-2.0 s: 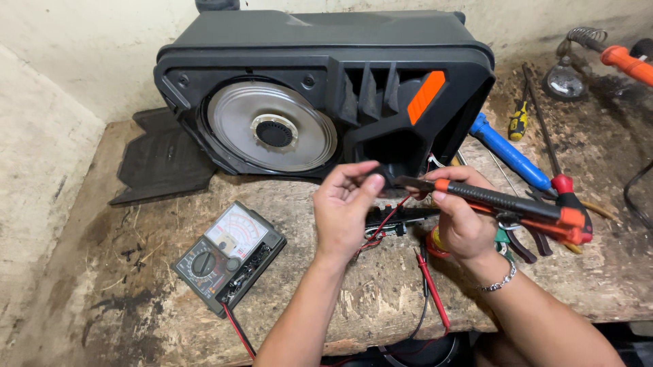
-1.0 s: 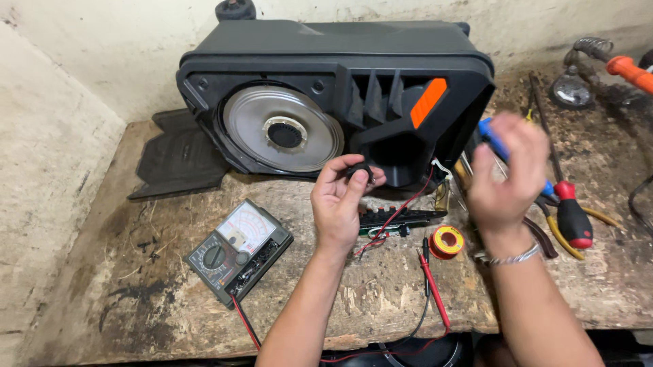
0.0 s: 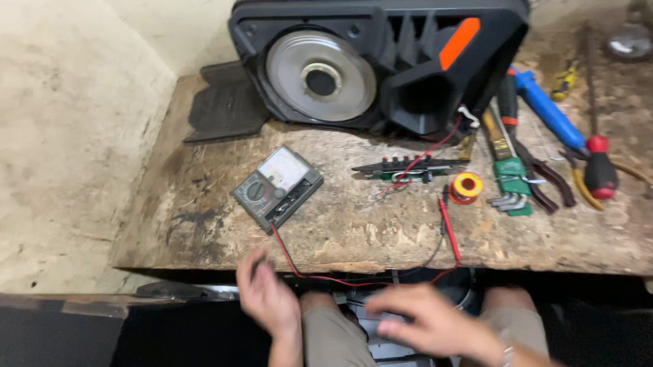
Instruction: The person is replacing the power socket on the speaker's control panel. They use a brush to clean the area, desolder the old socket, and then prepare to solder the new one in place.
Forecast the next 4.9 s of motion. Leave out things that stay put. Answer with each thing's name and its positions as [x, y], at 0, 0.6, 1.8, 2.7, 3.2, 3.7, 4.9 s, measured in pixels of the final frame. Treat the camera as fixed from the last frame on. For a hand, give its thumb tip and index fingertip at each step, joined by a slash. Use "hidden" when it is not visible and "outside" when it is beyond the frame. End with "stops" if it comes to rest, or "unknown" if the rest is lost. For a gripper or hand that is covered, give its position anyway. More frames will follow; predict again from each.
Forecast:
small black power socket: [260, 265] [358, 294] hidden [353, 99] [344, 97] [383, 96] [420, 109]
grey analog multimeter: [278, 188] [278, 188] [299, 205] stops
red test probe: [449, 229] [449, 229] [560, 143] [405, 147] [394, 146] [426, 140] [474, 170]
black test probe: [445, 207] [445, 207] [567, 164] [414, 156] [401, 131] hidden [469, 133]
left hand: [263, 264]/[256, 254] [351, 291]/[358, 284] [379, 257]/[383, 255] [339, 91]/[358, 92] [325, 89]/[351, 106] [377, 88]/[378, 91] [413, 95]/[413, 100]
right hand: [379, 329]/[367, 311] [384, 313]/[387, 274] [606, 137]/[532, 131] [387, 168]/[403, 104] [378, 157]/[381, 129] [412, 138]/[408, 135] [435, 142]/[445, 148]

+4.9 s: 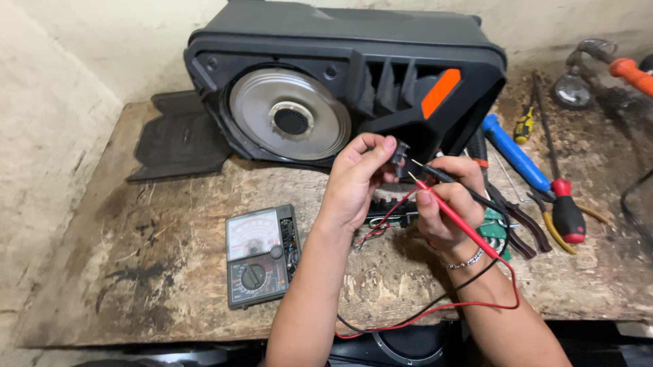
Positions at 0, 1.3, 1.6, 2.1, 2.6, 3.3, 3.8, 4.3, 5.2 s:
small black power socket: [399, 154] [390, 143] [358, 136] [385, 153] [397, 160] [404, 150] [395, 153] [401, 154] [402, 151]
red test probe: [456, 218] [454, 214] [399, 241] [447, 217] [438, 210] [447, 203] [445, 207] [443, 207] [456, 206]
black test probe: [451, 180] [444, 181] [397, 207] [453, 182] [448, 178] [454, 174] [450, 177] [450, 178] [459, 172]
left hand: [392, 140]/[390, 144] [381, 135]/[380, 140] [344, 128]/[349, 130] [380, 140]/[369, 146] [392, 143]/[380, 152] [409, 156]/[397, 152] [408, 152]/[386, 165] [399, 160]/[394, 156] [391, 148]/[400, 136]
right hand: [422, 195]/[430, 199] [420, 195]/[421, 192] [361, 226]/[378, 227] [421, 195]/[426, 199] [411, 184]/[419, 193] [426, 181]/[423, 189] [420, 185]/[420, 192] [421, 185]/[427, 194] [429, 184]/[428, 192]

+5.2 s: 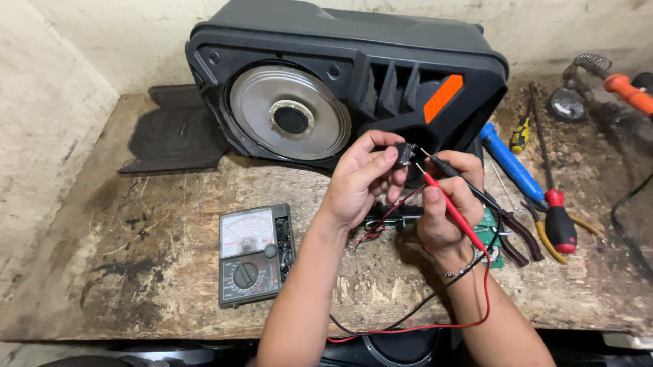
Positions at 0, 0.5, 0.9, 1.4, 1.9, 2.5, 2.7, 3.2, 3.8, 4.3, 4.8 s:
small black power socket: [403, 155] [404, 158] [408, 159] [406, 152] [406, 151] [402, 149] [405, 153] [404, 153] [411, 152] [392, 142] [385, 141]
left hand: [392, 151]/[401, 140] [393, 151]/[401, 147] [396, 154]/[404, 149] [397, 150]/[387, 154] [395, 148]/[386, 157] [409, 158]/[395, 149] [406, 161]/[397, 155] [401, 160]/[394, 155] [405, 161]/[403, 142] [397, 147]/[391, 132] [394, 144]/[386, 125]

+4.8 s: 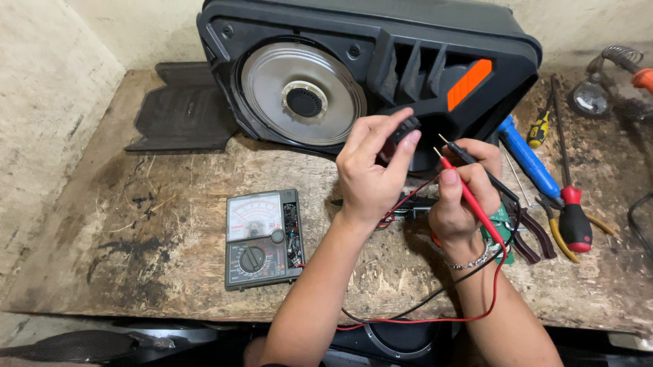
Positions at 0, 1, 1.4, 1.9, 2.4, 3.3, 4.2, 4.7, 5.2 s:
small black power socket: [406, 128] [424, 136] [428, 138] [428, 137] [426, 141] [433, 137] [430, 144] [436, 145] [427, 141]
black test probe: [481, 169] [466, 171] [469, 174] [474, 178] [478, 174] [482, 178] [482, 172] [485, 169] [479, 170]
left hand: [415, 132]/[409, 111] [417, 134]/[409, 138] [419, 133]/[407, 146] [419, 135]/[397, 148] [420, 136]/[406, 144] [423, 140]/[414, 101] [429, 151]/[424, 145] [430, 152]/[426, 140] [420, 142]/[428, 123]
right hand: [448, 172]/[444, 183] [434, 174]/[437, 186] [434, 173]/[440, 186] [443, 179]/[443, 185] [442, 169]/[444, 185] [451, 178]/[449, 180] [450, 164]/[447, 183] [461, 161]/[458, 175] [445, 171]/[442, 183]

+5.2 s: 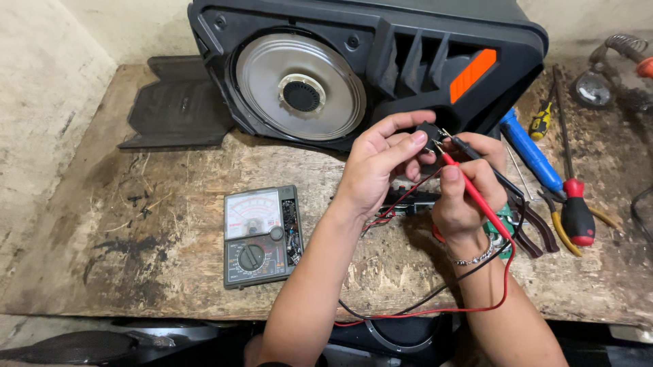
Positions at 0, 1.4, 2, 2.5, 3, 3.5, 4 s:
small black power socket: [430, 136] [371, 111] [389, 115] [395, 118] [388, 117] [392, 118] [405, 129]
orange and black utility knife: hidden [493, 146] [493, 146] [512, 138] [536, 128] [454, 122] [441, 136]
red test probe: [474, 194] [370, 247] stops
black test probe: [485, 165] [456, 190] [456, 190] [456, 190] [456, 190] hidden hidden
wooden-handled brush: hidden [478, 164] [514, 136] [464, 177] [464, 177] hidden hidden
left hand: [423, 137]/[431, 116] [371, 114]/[362, 101] [385, 116]/[385, 107] [391, 119]/[389, 111] [385, 118]/[382, 114] [389, 123]/[382, 114] [409, 132]/[400, 119]
right hand: [448, 166]/[445, 178] [489, 198]/[481, 201] [501, 145]/[514, 138] [480, 147]/[478, 128] [524, 128]/[527, 115] [442, 135]/[448, 106] [434, 149]/[432, 127]

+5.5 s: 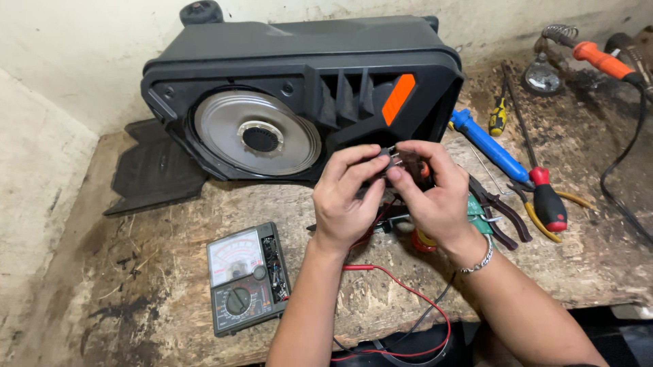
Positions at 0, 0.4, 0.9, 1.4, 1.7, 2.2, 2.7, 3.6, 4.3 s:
small black power socket: [386, 161] [377, 156] [376, 157] [367, 155] [361, 149] [376, 151] [381, 154] [386, 160] [385, 162]
orange and black utility knife: [416, 168] [417, 168] [404, 166] [409, 155] [396, 153] [400, 155] stops
left hand: [384, 169]/[387, 160] [378, 162]/[371, 148] [381, 162]/[371, 151] [373, 159]/[364, 150] [364, 153]/[358, 148] [373, 156]/[372, 149] [379, 158]/[377, 151] [383, 162]/[384, 157] [384, 162]/[384, 156]
right hand: [394, 170]/[402, 148] [395, 163]/[401, 137] [395, 166]/[390, 160] [403, 159]/[397, 148] [392, 161]/[389, 150] [398, 157]/[391, 146] [395, 161]/[392, 153] [404, 160]/[395, 159] [402, 163]/[395, 163]

